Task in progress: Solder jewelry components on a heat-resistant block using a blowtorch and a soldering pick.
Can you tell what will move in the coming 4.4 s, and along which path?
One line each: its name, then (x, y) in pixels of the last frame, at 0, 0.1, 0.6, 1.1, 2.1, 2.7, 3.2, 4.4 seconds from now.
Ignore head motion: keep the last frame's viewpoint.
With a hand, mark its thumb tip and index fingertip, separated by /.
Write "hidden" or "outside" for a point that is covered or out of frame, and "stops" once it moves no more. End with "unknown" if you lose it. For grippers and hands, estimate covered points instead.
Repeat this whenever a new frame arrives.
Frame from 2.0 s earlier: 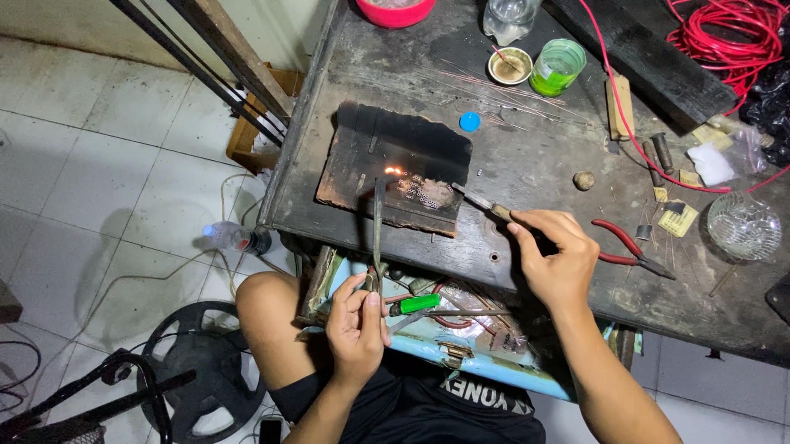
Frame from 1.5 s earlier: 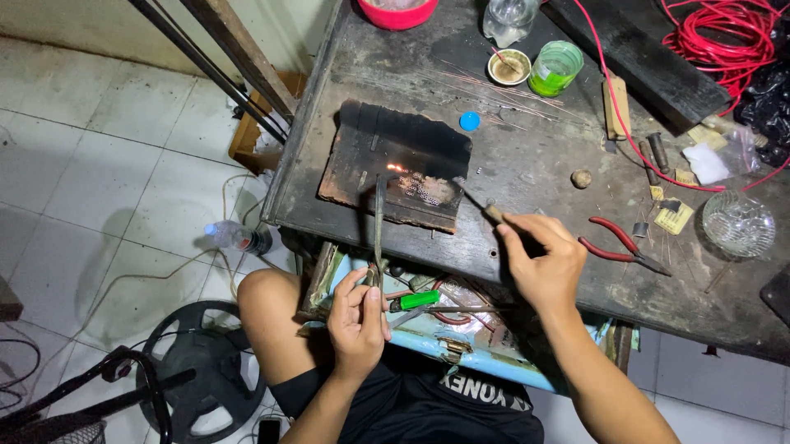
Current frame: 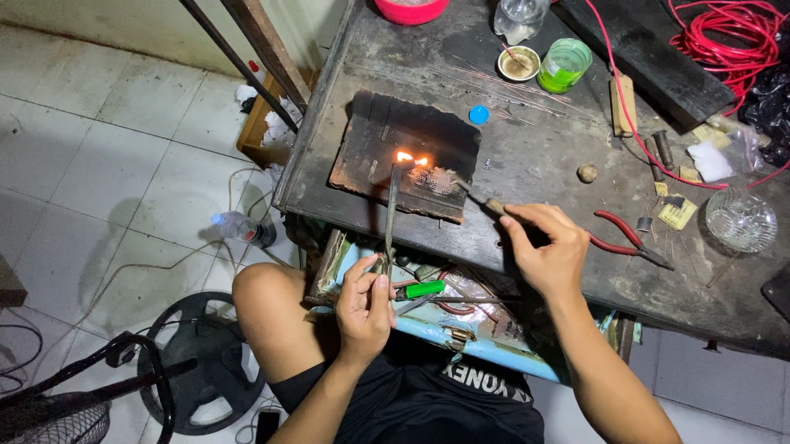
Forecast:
metal blowtorch: (389, 242) (388, 242) (390, 245) (391, 239) (406, 256) (407, 261) stops
wooden-handled soldering pick: (492, 206) (495, 202) (491, 207) (479, 196) (489, 191) stops
left hand: (380, 280)/(375, 257) (380, 280)/(375, 257) (378, 284)/(375, 259) (376, 281)/(377, 259) (401, 305)/(396, 280) (400, 309)/(396, 285) stops

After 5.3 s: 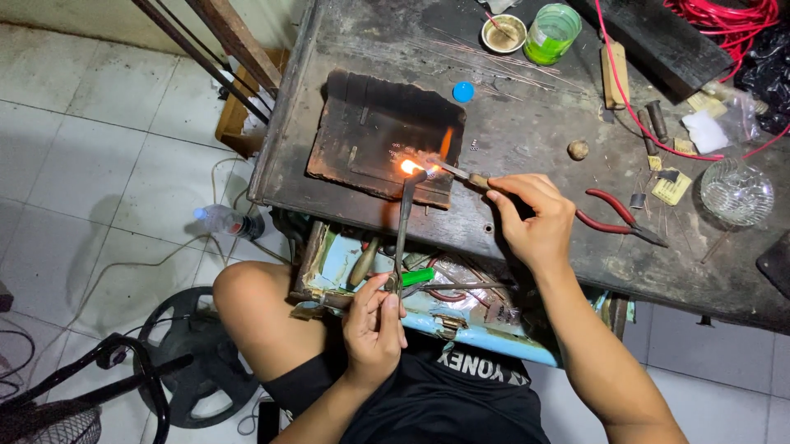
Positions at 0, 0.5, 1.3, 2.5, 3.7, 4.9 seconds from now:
metal blowtorch: (400, 250) (402, 248) (401, 247) (405, 245) (395, 242) (367, 229)
left hand: (391, 301)/(387, 278) (393, 298)/(390, 275) (391, 299)/(388, 275) (395, 294)/(393, 269) (388, 290)/(384, 267) (366, 275)/(358, 252)

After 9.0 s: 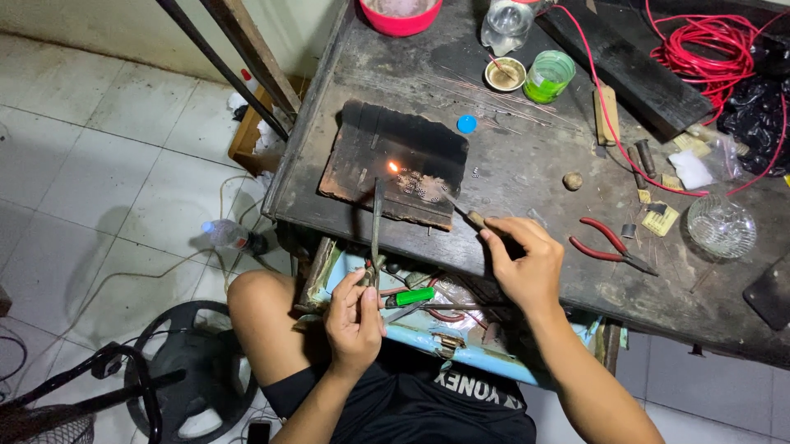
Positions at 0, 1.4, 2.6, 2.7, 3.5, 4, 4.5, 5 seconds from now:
metal blowtorch: (375, 250) (394, 258) (396, 269) stops
wooden-handled soldering pick: (475, 218) (485, 205) (475, 207) stops
left hand: (371, 295)/(365, 273) (385, 305)/(381, 284) (388, 319)/(384, 295) stops
right hand: (486, 230)/(486, 225) (498, 214)/(498, 210) (489, 217)/(487, 212) stops

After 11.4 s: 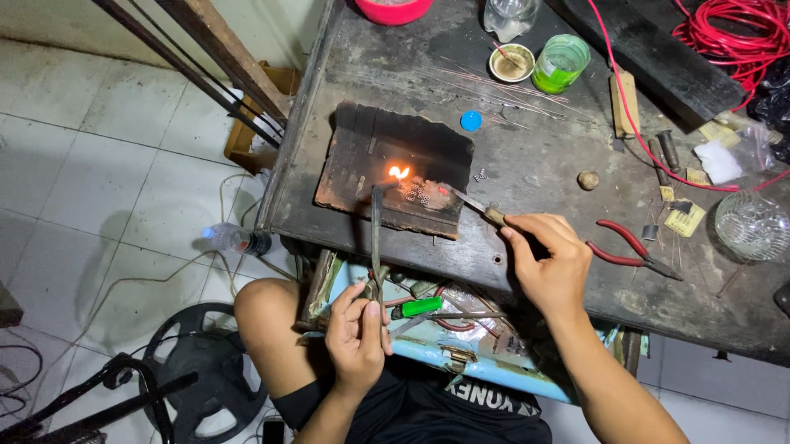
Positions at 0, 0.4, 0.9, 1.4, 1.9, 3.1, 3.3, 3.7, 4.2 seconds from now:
metal blowtorch: (377, 259) (375, 258) (375, 259) (376, 261) (378, 261) (382, 266) (382, 268) (385, 269) (390, 274)

